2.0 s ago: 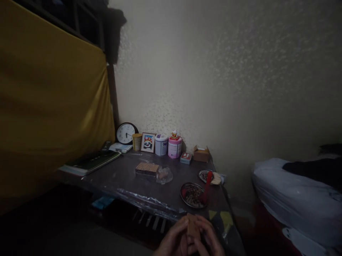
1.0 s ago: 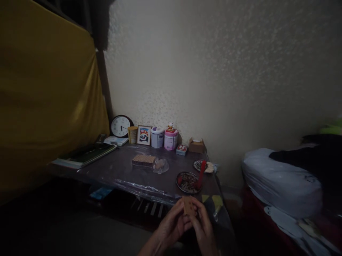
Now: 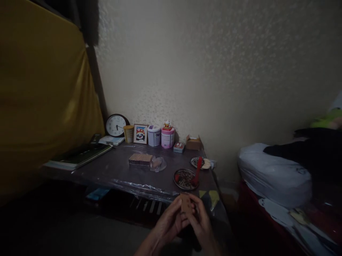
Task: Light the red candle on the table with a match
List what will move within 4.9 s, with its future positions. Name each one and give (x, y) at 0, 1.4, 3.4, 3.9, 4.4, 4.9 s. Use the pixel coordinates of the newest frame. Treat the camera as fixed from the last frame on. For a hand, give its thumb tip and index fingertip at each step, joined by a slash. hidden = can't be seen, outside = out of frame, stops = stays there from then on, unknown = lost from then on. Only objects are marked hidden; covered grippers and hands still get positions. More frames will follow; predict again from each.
small brown matchbox: (186, 204) (184, 214) (186, 219) (186, 219) (185, 220) (186, 222)
left hand: (181, 199)/(187, 196) (183, 208)/(190, 204) unknown
right hand: (188, 210)/(189, 196) (194, 206)/(193, 210) (193, 216)/(192, 223) (193, 217)/(192, 225) stops

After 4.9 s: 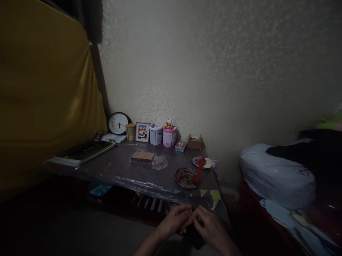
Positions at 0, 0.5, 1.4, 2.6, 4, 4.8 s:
small brown matchbox: (187, 220) (188, 219) (187, 217) (186, 206) (189, 207) (188, 208)
wooden matchstick: hidden hidden (194, 210) (200, 199) (203, 199) (202, 201)
left hand: (192, 214)/(194, 210) (191, 213)/(193, 207) (180, 226)/(192, 208) (183, 216)/(189, 198) (189, 217)/(192, 202) (189, 215)/(190, 203)
right hand: (196, 217)/(195, 223) (196, 216)/(195, 222) (197, 214)/(195, 219) (203, 206)/(200, 202) (200, 203)/(203, 196) (199, 203)/(202, 197)

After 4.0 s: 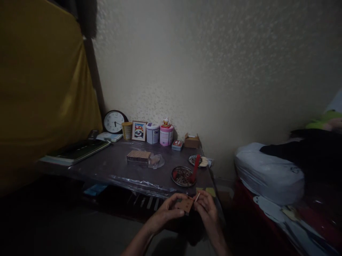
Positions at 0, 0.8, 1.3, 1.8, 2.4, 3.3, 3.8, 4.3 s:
small brown matchbox: (184, 205) (184, 206) (183, 203) (182, 202) (184, 200) (185, 198) (184, 196) (186, 193)
wooden matchstick: (198, 197) (197, 198) (198, 198) (192, 201) hidden hidden (193, 193) (199, 188)
left hand: (184, 215)/(187, 199) (184, 212)/(186, 200) (185, 209)/(185, 199) (183, 206)/(182, 200) (183, 203)/(183, 197) (182, 200)/(184, 196) (182, 197)/(183, 194) (185, 194)/(186, 194)
right hand: (195, 201)/(198, 193) (194, 201)/(197, 195) (200, 196)/(202, 195) (195, 202)/(194, 201) (192, 208)/(188, 206) (196, 202)/(191, 198) (199, 199)/(196, 197) (206, 196)/(202, 194)

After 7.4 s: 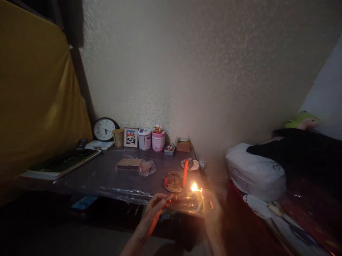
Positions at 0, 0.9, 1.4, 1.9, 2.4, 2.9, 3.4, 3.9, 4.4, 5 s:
small brown matchbox: (168, 200) (162, 200) (162, 199) (165, 201) (175, 204) (172, 201) stops
wooden matchstick: (199, 190) (198, 179) (197, 171) (199, 169) (200, 169) (199, 167) (198, 166) (195, 162) (193, 160) (192, 160)
left hand: (165, 201)/(167, 201) (159, 200)/(161, 199) (160, 200)/(162, 200) (162, 201)/(164, 201) (172, 204)/(173, 203) (168, 202)/(169, 202) stops
right hand: (203, 193)/(201, 192) (204, 182)/(204, 181) (203, 174)/(203, 174) (204, 173)/(205, 172) (205, 174)/(206, 174) (202, 171)/(204, 171) (202, 170)/(202, 171) (199, 164)/(199, 166) (197, 163)/(197, 164) (196, 162)/(196, 163)

